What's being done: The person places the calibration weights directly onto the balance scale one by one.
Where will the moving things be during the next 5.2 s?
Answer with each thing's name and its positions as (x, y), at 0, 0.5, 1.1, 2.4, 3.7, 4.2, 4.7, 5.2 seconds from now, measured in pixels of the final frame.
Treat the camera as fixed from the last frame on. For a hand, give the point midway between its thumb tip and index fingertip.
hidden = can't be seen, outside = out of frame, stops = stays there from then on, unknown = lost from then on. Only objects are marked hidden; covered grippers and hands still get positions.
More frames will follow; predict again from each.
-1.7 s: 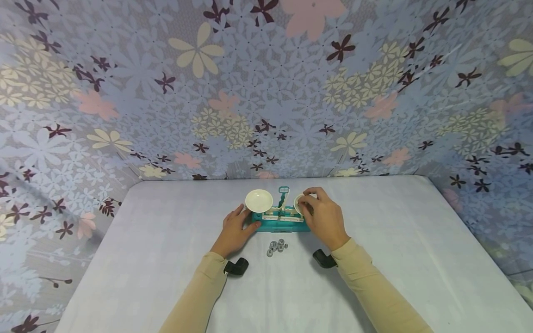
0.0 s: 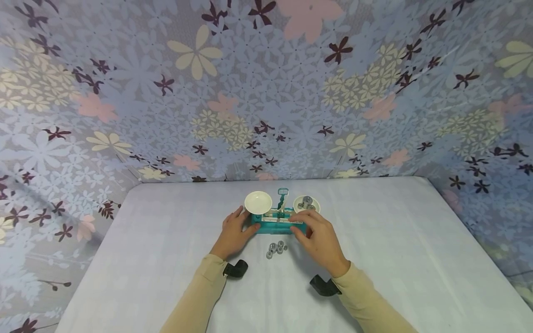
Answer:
tiny silver calibration weight: (286, 248) (286, 248) (286, 248) (285, 247) (285, 247) (286, 245) (288, 241) (292, 237)
right hand: (296, 224) (291, 231) (290, 237) (291, 247) (291, 246) (292, 243) (294, 239) (298, 234)

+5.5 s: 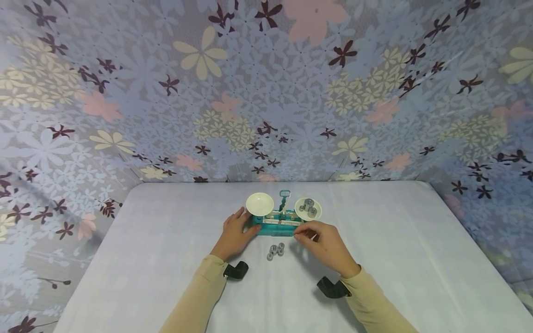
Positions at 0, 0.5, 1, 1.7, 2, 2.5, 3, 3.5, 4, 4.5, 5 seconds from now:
tiny silver calibration weight: (295, 236) (301, 228) (302, 222) (304, 217) (305, 216) stops
right hand: (300, 234) (306, 227) (308, 222) (310, 217) (311, 215) (311, 214) (311, 212) (311, 210) (309, 212) (310, 210) (304, 217)

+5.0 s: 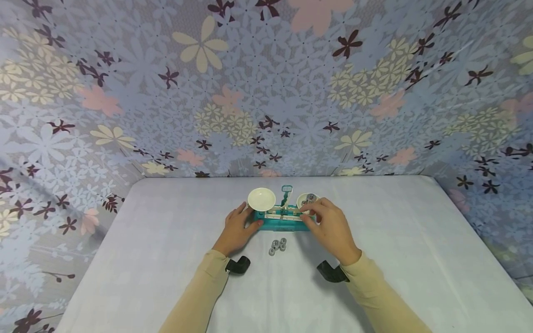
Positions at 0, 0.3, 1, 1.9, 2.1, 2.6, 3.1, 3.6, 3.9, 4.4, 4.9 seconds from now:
right hand: (306, 213) (301, 219) (293, 231) (288, 241) stops

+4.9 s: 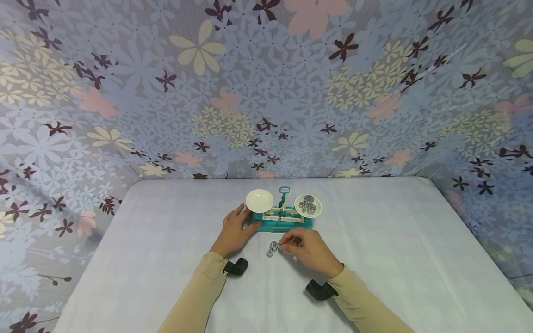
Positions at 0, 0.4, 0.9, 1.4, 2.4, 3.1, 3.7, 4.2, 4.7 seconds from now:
silver cylindrical calibration weight: (280, 246) (280, 245) (280, 242) (278, 236) (273, 221) (267, 213) (262, 208) (259, 205) (256, 201)
right hand: (287, 244) (288, 243) (287, 239) (286, 234) (279, 220) (274, 211) (270, 206) (266, 202) (264, 200)

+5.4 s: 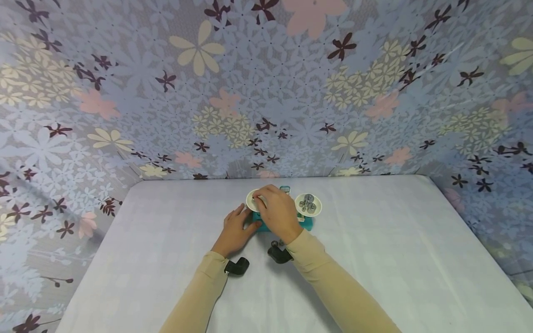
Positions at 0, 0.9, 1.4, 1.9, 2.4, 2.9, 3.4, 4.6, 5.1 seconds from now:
right hand: (261, 196) (260, 195) (262, 198) (269, 205) (276, 215) (282, 225) (288, 229) (287, 237) (287, 240)

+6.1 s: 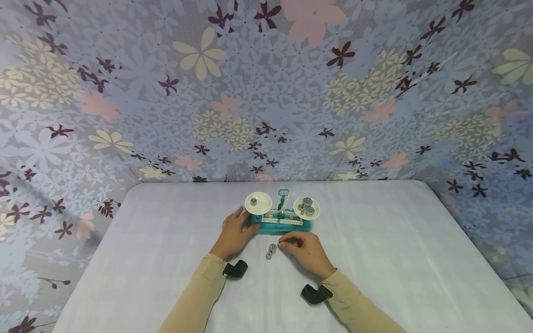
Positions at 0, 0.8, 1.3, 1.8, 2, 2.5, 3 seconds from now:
silver cylindrical calibration weight: (280, 242) (279, 240) (278, 236) (276, 229) (274, 227) (270, 219) (268, 213)
right hand: (286, 241) (287, 238) (286, 235) (283, 228) (282, 225) (279, 218) (276, 212)

